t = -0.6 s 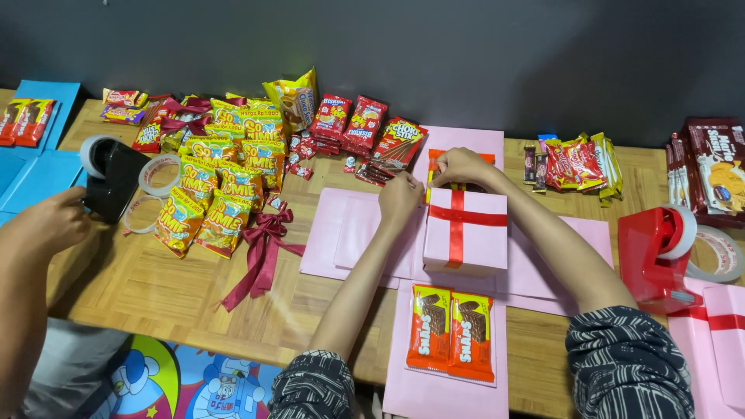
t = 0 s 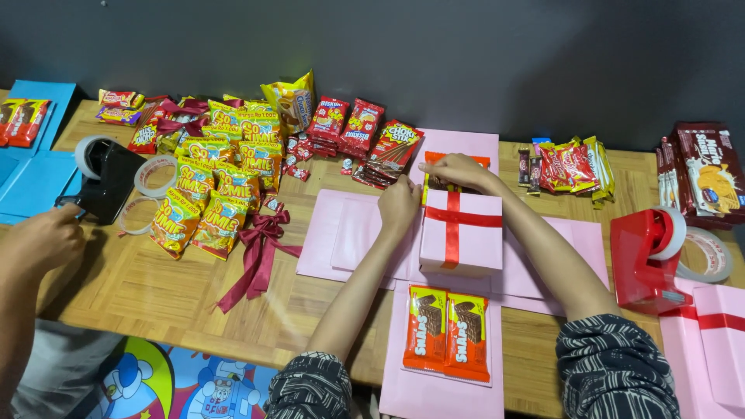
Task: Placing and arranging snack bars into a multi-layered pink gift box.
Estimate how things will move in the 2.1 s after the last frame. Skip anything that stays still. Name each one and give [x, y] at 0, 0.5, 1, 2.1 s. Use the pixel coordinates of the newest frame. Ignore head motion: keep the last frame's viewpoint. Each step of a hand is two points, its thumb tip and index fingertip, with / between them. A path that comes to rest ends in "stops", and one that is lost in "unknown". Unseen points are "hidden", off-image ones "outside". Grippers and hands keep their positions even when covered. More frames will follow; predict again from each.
left hand: [419, 188]/[412, 191] [418, 188]/[410, 191] [420, 189]/[408, 186] [417, 217]/[419, 210]
right hand: [418, 169]/[443, 185] [419, 173]/[444, 187] [425, 170]/[445, 183] [507, 240]/[505, 245]

